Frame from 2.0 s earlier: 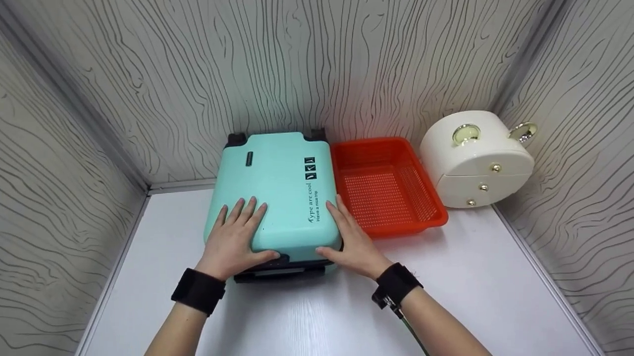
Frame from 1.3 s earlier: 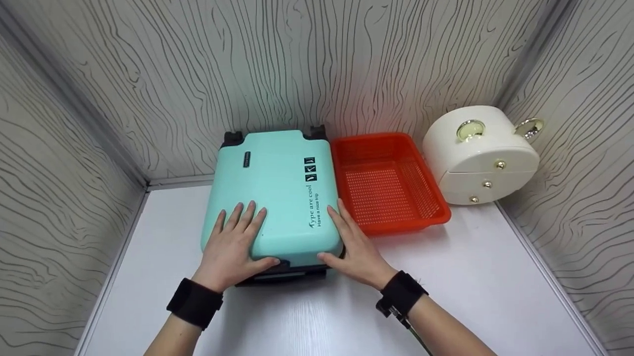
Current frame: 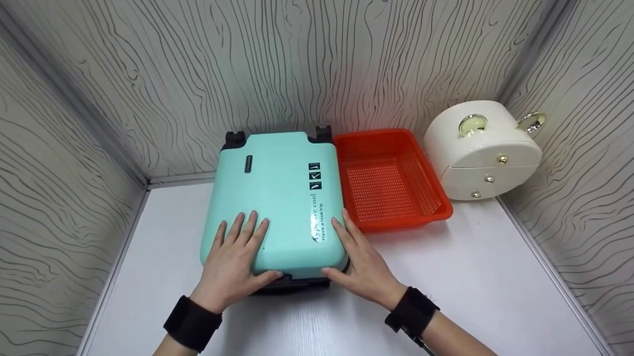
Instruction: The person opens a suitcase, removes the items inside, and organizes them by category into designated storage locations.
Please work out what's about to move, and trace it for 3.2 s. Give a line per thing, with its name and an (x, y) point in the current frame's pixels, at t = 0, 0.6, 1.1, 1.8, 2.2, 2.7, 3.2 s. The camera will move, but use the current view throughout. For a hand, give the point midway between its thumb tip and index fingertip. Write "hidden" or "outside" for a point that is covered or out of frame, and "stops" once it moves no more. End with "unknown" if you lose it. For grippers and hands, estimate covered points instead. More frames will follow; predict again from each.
right hand: (335, 252) (336, 246) (369, 254) (357, 250) (361, 252) (364, 261) (361, 267)

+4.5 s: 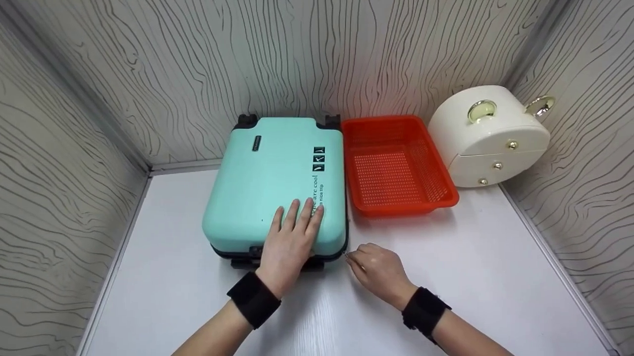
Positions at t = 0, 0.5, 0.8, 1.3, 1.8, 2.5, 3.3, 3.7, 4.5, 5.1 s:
left hand: (323, 236) (290, 227) (273, 228) (276, 235) stops
right hand: (355, 268) (358, 267) (357, 266) (361, 262) (359, 270) (322, 286) (292, 290) (289, 292) (321, 239) (320, 240)

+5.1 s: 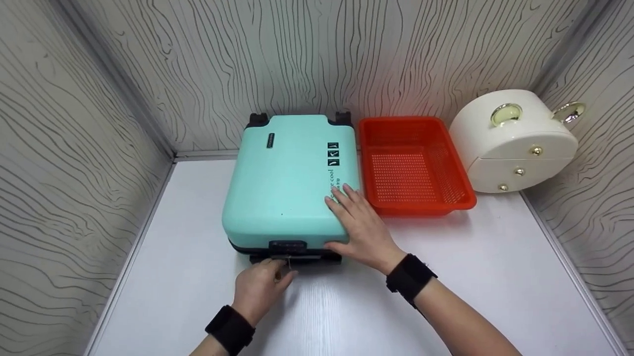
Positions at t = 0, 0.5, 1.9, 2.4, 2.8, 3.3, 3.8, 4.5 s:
left hand: (299, 278) (296, 272) (257, 270) (242, 266) (231, 254) (232, 247) (222, 222) (241, 208)

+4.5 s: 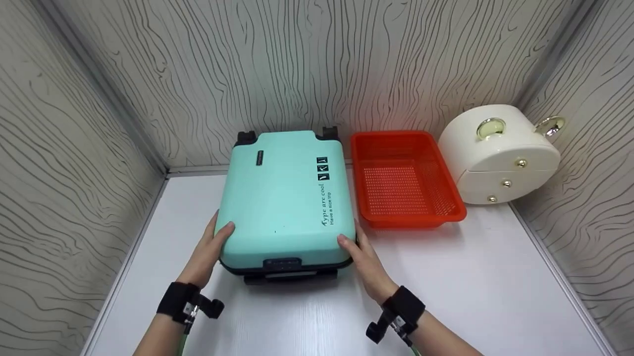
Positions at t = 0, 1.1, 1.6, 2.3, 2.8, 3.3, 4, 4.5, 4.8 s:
mint green suitcase: (287, 205) (270, 212) (270, 213) (273, 214) (271, 209) (271, 201) (271, 198) (276, 193) (275, 191)
left hand: (234, 224) (234, 255) (196, 212) (200, 185) (197, 191) (199, 203) (202, 208) (220, 220) (229, 227)
right hand: (356, 234) (356, 205) (337, 237) (326, 256) (332, 240) (335, 219) (307, 247) (334, 227) (342, 218)

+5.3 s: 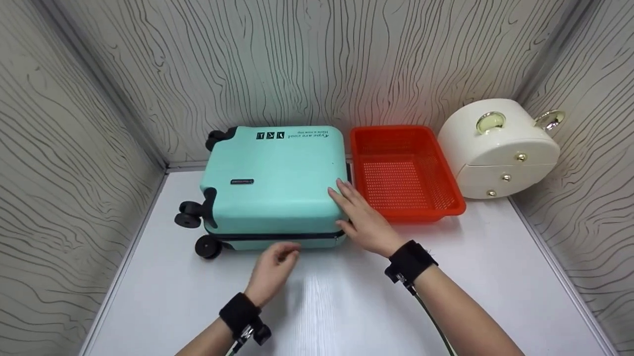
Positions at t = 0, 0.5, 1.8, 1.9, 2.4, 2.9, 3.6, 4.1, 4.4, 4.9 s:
left hand: (305, 254) (347, 257) (340, 253) (338, 253) (321, 254) (308, 254) (278, 256) (264, 256) (254, 256) (224, 254)

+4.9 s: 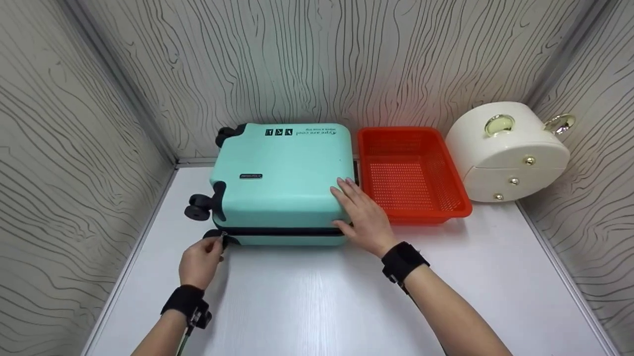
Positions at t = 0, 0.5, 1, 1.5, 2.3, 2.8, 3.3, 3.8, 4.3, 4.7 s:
left hand: (230, 248) (218, 237) (213, 232) (189, 185) (233, 179) (234, 192) (224, 183) (221, 170) unknown
right hand: (340, 213) (341, 213) (340, 214) (341, 212) (345, 225) (354, 198) (348, 204) (326, 221) (332, 202) (344, 185)

